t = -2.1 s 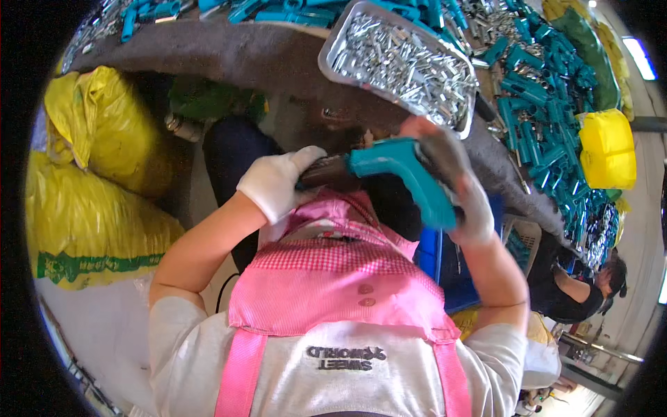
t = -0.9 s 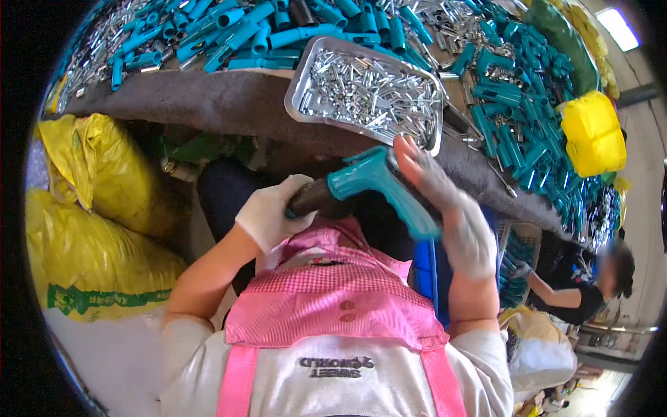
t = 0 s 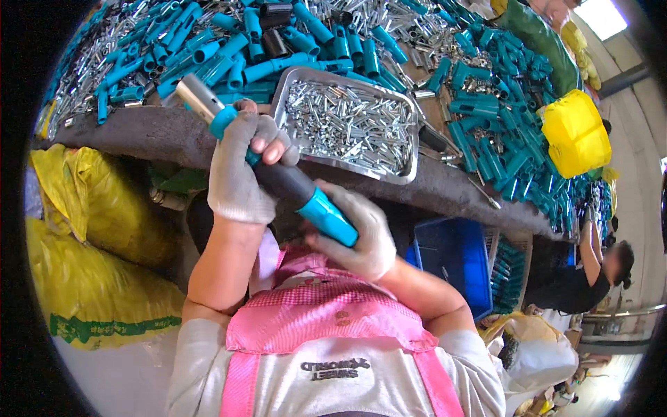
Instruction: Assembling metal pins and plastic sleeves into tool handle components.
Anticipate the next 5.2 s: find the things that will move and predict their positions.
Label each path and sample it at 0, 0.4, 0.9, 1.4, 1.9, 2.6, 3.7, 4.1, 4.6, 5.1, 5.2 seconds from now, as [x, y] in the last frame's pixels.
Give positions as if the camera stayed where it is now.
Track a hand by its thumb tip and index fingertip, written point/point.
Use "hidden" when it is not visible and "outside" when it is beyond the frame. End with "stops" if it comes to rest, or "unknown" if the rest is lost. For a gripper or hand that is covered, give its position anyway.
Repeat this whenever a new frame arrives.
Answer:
teal and black pistol-grip tool: [279, 179] [251, 185] [293, 206] [292, 234] [279, 247] [250, 248] [234, 246] [234, 250] [237, 260] [322, 256] [327, 268]
threaded metal tool tip: hidden hidden hidden [361, 207] [349, 232] [342, 226] [323, 232] [326, 235] [332, 247] hidden hidden
left hand: [252, 109]/[254, 102] [217, 134]/[253, 122] [294, 186]/[313, 182] [317, 239]/[325, 215] [305, 254]/[314, 232] [297, 248]/[300, 219] [281, 252]/[285, 229] [279, 253]/[281, 231] [281, 263]/[282, 243] [312, 238]/[312, 236] [322, 265]/[321, 257]
right hand: [317, 239]/[313, 197] [413, 71]/[414, 67] [421, 93]/[424, 80] [371, 212]/[358, 204] [366, 239]/[350, 225] [349, 227]/[335, 204] [331, 237]/[323, 215] [330, 235]/[317, 220] [335, 235]/[324, 229] [328, 277]/[328, 251] [325, 281]/[326, 258]

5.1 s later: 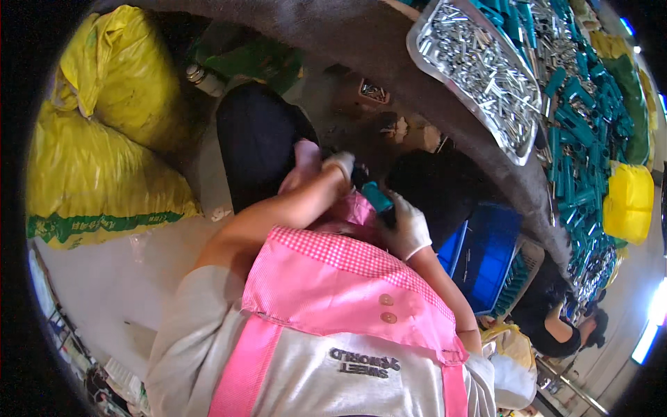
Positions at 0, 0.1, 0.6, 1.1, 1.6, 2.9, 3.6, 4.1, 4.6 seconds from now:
teal and black pistol-grip tool: [371, 192] [364, 204] [357, 205] [337, 181] [355, 170] [378, 372] [306, 320] hidden hidden
left hand: [361, 167]/[359, 165] [352, 198]/[353, 189] [350, 207]/[348, 202] [322, 188]/[321, 195] [362, 150]/[349, 154] [364, 10]/[372, 17] outside [355, 1]/[381, 9] [378, 70]/[401, 70]
right hand: [379, 220]/[390, 192] [370, 222]/[379, 197] [366, 221]/[370, 195] [350, 197]/[356, 179] [357, 186]/[358, 187] [384, 402]/[380, 394] [329, 325]/[326, 327] [333, 333]/[329, 333] [498, 249]/[494, 244]

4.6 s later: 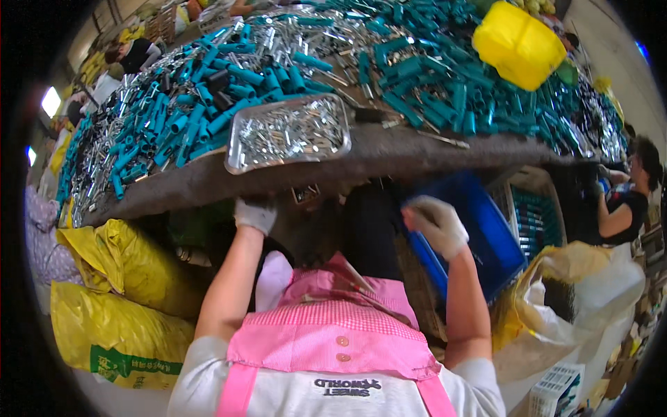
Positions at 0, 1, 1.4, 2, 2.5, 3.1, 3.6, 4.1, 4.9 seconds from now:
slotted metal tube with stem: hidden [374, 53] [367, 77] [341, 167] [331, 188] [328, 202] [363, 211] [370, 230] [386, 231]
short metal sleeve: hidden hidden [282, 94] [317, 164] [319, 205] hidden hidden hidden hidden
left hand: [253, 186]/[266, 174] [304, 204]/[319, 207] [290, 105]/[282, 93] [299, 148]/[305, 141] [297, 163]/[308, 158] [310, 181]/[317, 177] [359, 211]/[370, 213] [367, 228]/[373, 228] [391, 244]/[388, 238]
right hand: [412, 215]/[409, 214] [370, 70]/[381, 68] [308, 107]/[304, 88] [317, 173]/[331, 159] [345, 203]/[351, 198] [349, 232]/[351, 209] [393, 213]/[391, 201] [432, 227]/[429, 223] [400, 250]/[401, 242]

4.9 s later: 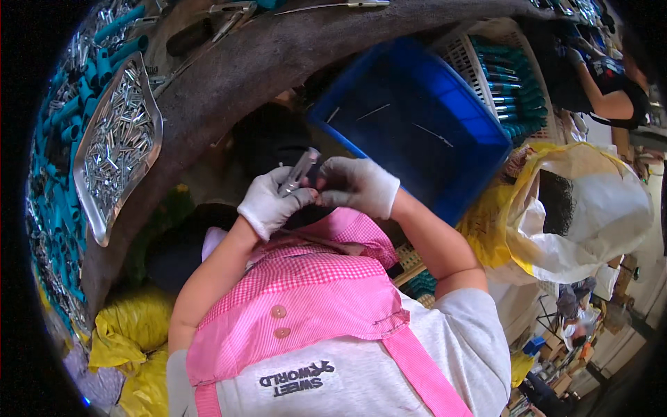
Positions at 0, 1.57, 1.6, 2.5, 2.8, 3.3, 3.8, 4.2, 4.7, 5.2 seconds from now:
slotted metal tube with stem: [298, 174] [299, 178] [301, 180] [273, 181] [287, 189] [291, 195] [270, 190] [275, 181] [275, 183] [266, 200]
short metal sleeve: hidden hidden hidden [295, 189] [309, 199] [310, 209] [286, 206] [290, 196] [292, 196] [286, 208]
thin metal pin: [373, 112] [373, 112] [373, 112] [385, 102] [341, 157] [333, 173] [301, 175] [306, 166] [308, 164] [303, 174]
left hand: [310, 192]/[306, 182] [306, 188]/[305, 175] [310, 196]/[309, 182] [290, 191]/[298, 181] [302, 205]/[309, 191] [307, 213]/[314, 200] [287, 207]/[287, 198] [290, 196]/[292, 188] [291, 196]/[295, 188] [281, 214]/[289, 203]
right hand: [326, 196]/[324, 181] [323, 193]/[319, 177] [322, 199]/[319, 184] [380, 111]/[381, 99] [344, 164]/[338, 151] [330, 185]/[325, 175] [438, 169]/[438, 156] [404, 183]/[394, 181] [402, 183]/[395, 179] [410, 169]/[406, 160]

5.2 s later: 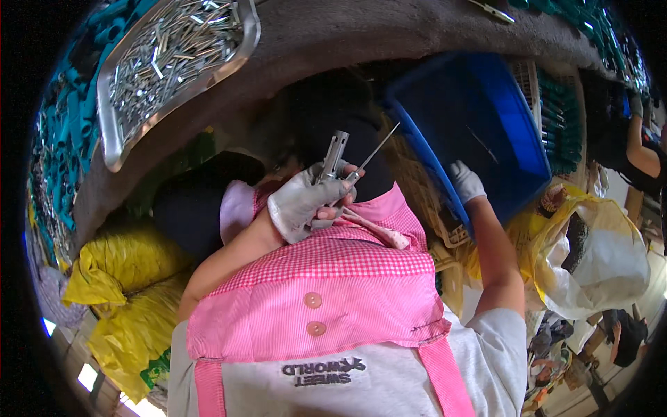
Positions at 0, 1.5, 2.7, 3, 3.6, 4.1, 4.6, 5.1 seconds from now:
slotted metal tube with stem: [331, 164] [269, 187] [274, 187] [275, 188] [271, 190] [267, 193] [247, 211] [258, 219]
short metal sleeve: [351, 178] [293, 190] [299, 198] [300, 198] [297, 195] [295, 193] [322, 157] [329, 149]
thin metal pin: [378, 148] [288, 158] [296, 169] [297, 171] [290, 168] [281, 153] [284, 165] [294, 181]
left hand: [346, 183]/[353, 174] [292, 203]/[294, 174] [289, 206]/[298, 189] [291, 207]/[301, 189] [290, 207]/[296, 186] [285, 214]/[288, 177] [239, 206]/[251, 195] [248, 221]/[265, 202]
right hand: [452, 172]/[450, 163] [308, 190]/[293, 181] [309, 179]/[310, 170] [315, 197]/[315, 190] [305, 195]/[295, 182] [305, 189]/[294, 175] [327, 165]/[326, 153] [330, 165]/[316, 155]

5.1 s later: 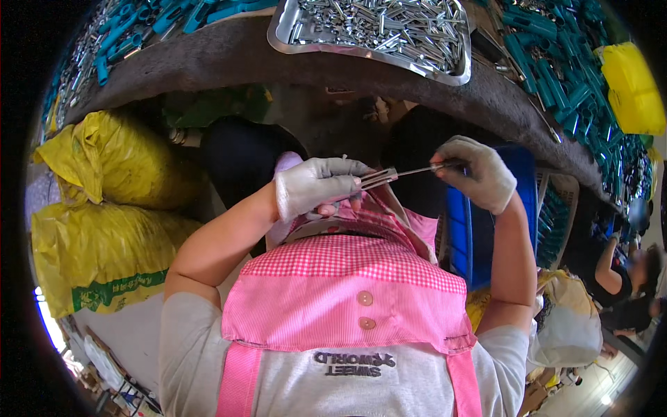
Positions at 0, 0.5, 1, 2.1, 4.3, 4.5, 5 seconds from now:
slotted metal tube with stem: [360, 186] [371, 198] [372, 199] [368, 178] [342, 175] [360, 178] [371, 191]
short metal sleeve: [450, 164] [420, 188] [408, 185] hidden hidden hidden hidden
thin metal pin: [417, 171] [395, 192] hidden hidden hidden hidden hidden
left hand: [356, 181]/[370, 176] [372, 199]/[391, 188] [369, 194]/[382, 189] [364, 176]/[381, 164] [327, 170]/[337, 171] [345, 175]/[356, 172] [367, 188]/[378, 177]
right hand: [444, 174]/[438, 163] [412, 198]/[410, 185] [413, 185]/[402, 178] [417, 148]/[408, 143] [521, 302]/[537, 299] [524, 288]/[527, 299] [506, 294]/[505, 293]

